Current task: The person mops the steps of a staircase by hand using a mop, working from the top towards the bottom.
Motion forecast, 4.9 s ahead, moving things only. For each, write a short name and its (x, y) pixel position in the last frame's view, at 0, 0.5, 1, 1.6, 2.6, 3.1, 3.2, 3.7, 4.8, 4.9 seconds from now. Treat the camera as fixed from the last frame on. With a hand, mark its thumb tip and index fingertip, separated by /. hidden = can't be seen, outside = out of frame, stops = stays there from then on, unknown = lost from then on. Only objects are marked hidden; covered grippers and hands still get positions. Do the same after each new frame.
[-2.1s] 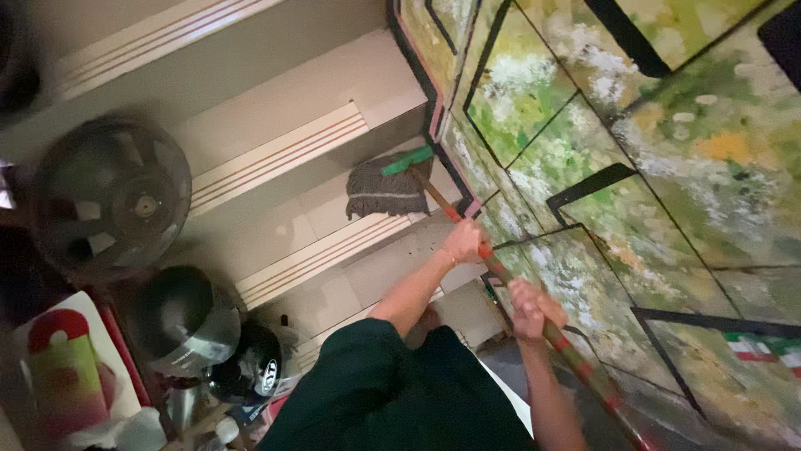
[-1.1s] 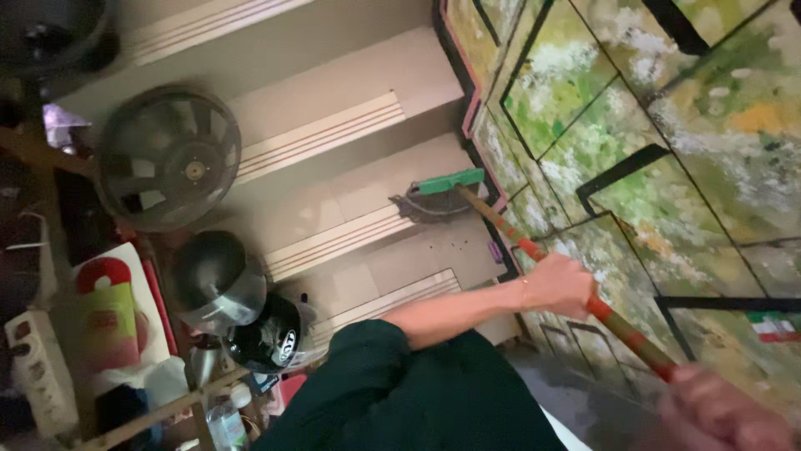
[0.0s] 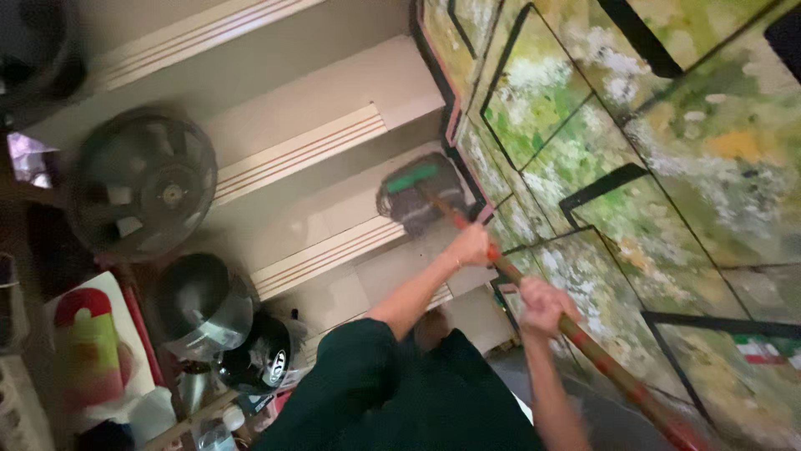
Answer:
mop with red and olive handle: (506, 267) (521, 299) (521, 290) (489, 253) (512, 266) (556, 311) (566, 317) (543, 279) (406, 280) (398, 283)
left hand: (487, 255)/(484, 251) (505, 289)/(512, 282) (501, 284)/(498, 271) (474, 244)/(465, 240) (497, 259)/(494, 254) (544, 305)/(544, 297) (556, 311)/(557, 304) (526, 273)/(520, 265) (394, 266)/(391, 271) (385, 268)/(384, 273)
right hand: (543, 296)/(541, 311) (556, 347)/(567, 350) (564, 337)/(564, 350) (537, 274)/(537, 285) (559, 297)/(561, 310) (623, 366)/(621, 375) (636, 390)/(643, 400) (595, 341)/(607, 358) (437, 291)/(446, 298) (428, 292)/(438, 298)

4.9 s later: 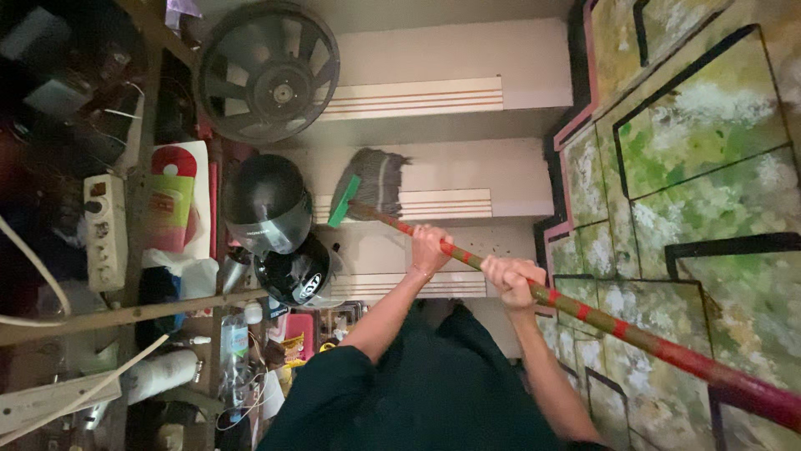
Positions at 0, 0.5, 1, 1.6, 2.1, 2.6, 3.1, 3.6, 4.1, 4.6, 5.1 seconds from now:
mop with red and olive handle: (466, 257) (543, 279) (588, 323) (651, 361) (547, 281) (569, 313) (631, 381) (659, 363) (533, 261) (470, 222) (427, 202)
left hand: (449, 238)/(445, 243) (528, 268)/(520, 264) (562, 306)/(562, 299) (623, 343)/(628, 330) (537, 261)/(532, 257) (551, 297)/(554, 289) (610, 364)/(611, 358) (628, 343)/(627, 335) (518, 246)/(513, 244) (453, 211)/(450, 216) (421, 191)/(417, 194)
right hand: (509, 279)/(514, 289) (601, 318)/(597, 331) (644, 377)/(632, 393) outside (569, 324)/(562, 332) (612, 370)/(604, 377) outside outside (573, 296)/(575, 309) (512, 232)/(519, 240) (450, 208)/(455, 219)

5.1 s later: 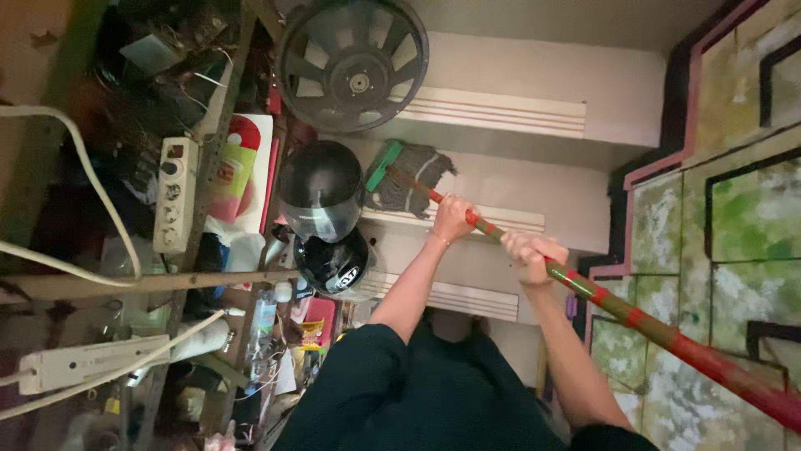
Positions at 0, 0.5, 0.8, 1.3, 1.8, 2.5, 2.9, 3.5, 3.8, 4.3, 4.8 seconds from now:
mop with red and olive handle: (489, 231) (471, 276) (481, 289) (595, 329) (636, 368) (515, 286) (570, 325) (615, 393) (631, 430) (595, 380) (554, 350)
left hand: (478, 213)/(472, 214) (454, 256)/(450, 251) (472, 266)/(465, 264) (576, 303)/(572, 296) (613, 344)/(614, 333) (499, 261)/(492, 263) (544, 303)/(542, 295) (588, 363)/(594, 358) (603, 404)/(614, 391) (572, 350)/(570, 340) (536, 328)/(532, 320)
right hand: (525, 249)/(527, 262) (511, 307)/(498, 319) (517, 326)/(509, 341) (641, 381)/(630, 393) (683, 428)/(673, 442) (568, 321)/(563, 335) (634, 377)/(621, 391) outside outside outside (610, 404)/(603, 422)

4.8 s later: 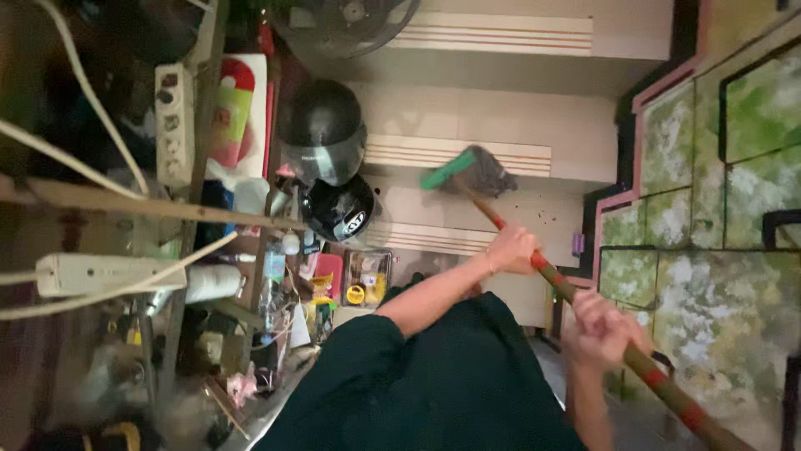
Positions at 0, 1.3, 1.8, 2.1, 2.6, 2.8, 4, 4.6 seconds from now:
mop with red and olive handle: (552, 277) (495, 265) (484, 337) (461, 329) (482, 347) (489, 338) (562, 373) (552, 360)
left hand: (534, 264)/(529, 257) (483, 257)/(481, 255) (479, 317)/(476, 315) (460, 303)/(455, 299) (476, 317)/(473, 318) (483, 306)/(477, 306) (553, 341)/(556, 336) (538, 328)/(545, 323)
right hand: (610, 311)/(604, 331) (532, 285)/(529, 298) (511, 385)/(511, 394) (476, 373)/(477, 379) (507, 400)/(500, 401) (513, 391)/(511, 394) (570, 444)/(565, 442) (564, 418)/(559, 423)

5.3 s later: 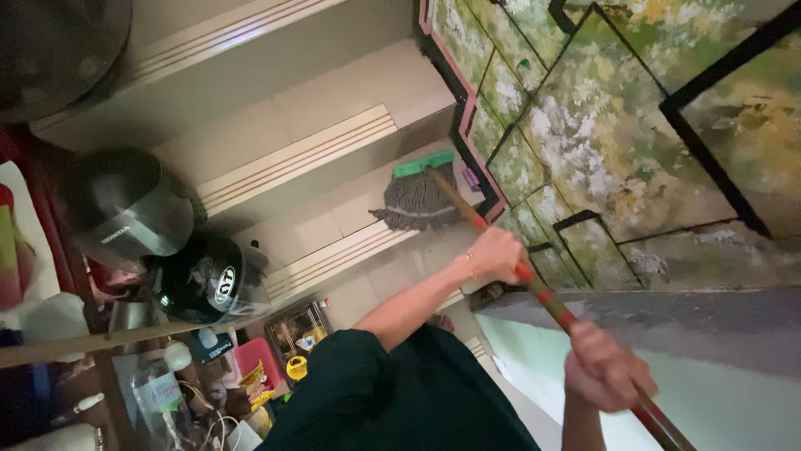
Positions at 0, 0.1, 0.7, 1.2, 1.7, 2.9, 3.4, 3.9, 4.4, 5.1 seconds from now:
mop with red and olive handle: (537, 287) (527, 275) (508, 273) (541, 314) (500, 254) (567, 357) (506, 269) (504, 253) (520, 296) (520, 276)
left hand: (510, 275)/(511, 263) (500, 259)/(501, 248) (494, 262)/(495, 253) (515, 304)/(517, 290) (489, 239)/(489, 234) (536, 339)/(528, 327) (480, 248)/(479, 238) (487, 222)/(491, 213) (490, 268)/(489, 264) (489, 234)/(486, 234)
right hand: (611, 364)/(604, 376) (582, 336)/(575, 345) (544, 309)/(547, 326) (597, 396)/(619, 413) (534, 311)/(531, 314) (614, 447)/outside (576, 358)/(563, 343) (553, 326)/(553, 333) (595, 379)/(615, 396) (597, 382)/(590, 379)

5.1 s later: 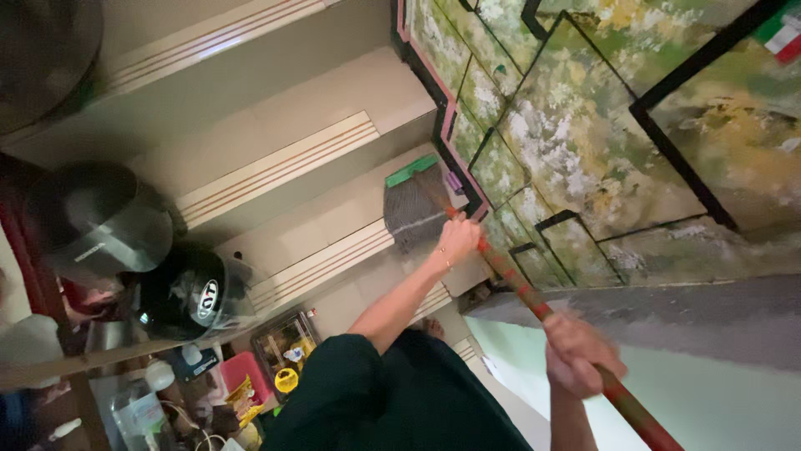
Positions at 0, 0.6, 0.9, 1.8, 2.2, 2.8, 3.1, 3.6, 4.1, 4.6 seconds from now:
mop with red and olive handle: (503, 269) (497, 260) (494, 279) (517, 327) (487, 271) (431, 276) (439, 295) (477, 279) (495, 286) (516, 309)
left hand: (473, 233)/(470, 233) (472, 234)/(469, 227) (467, 259)/(466, 249) (494, 317)/(493, 306) (476, 256)/(468, 249) (414, 250)/(407, 259) (420, 271)/(417, 281) (459, 249)/(457, 249) (470, 267)/(468, 260) (492, 291)/(494, 284)
right hand: (577, 363)/(571, 361) (551, 321)/(554, 332) (556, 351)/(561, 364) outside (564, 334)/(561, 352) (499, 308)/(506, 318) (523, 337)/(526, 345) (522, 342)/(529, 349) (570, 359)/(578, 372) (611, 404)/(617, 422)

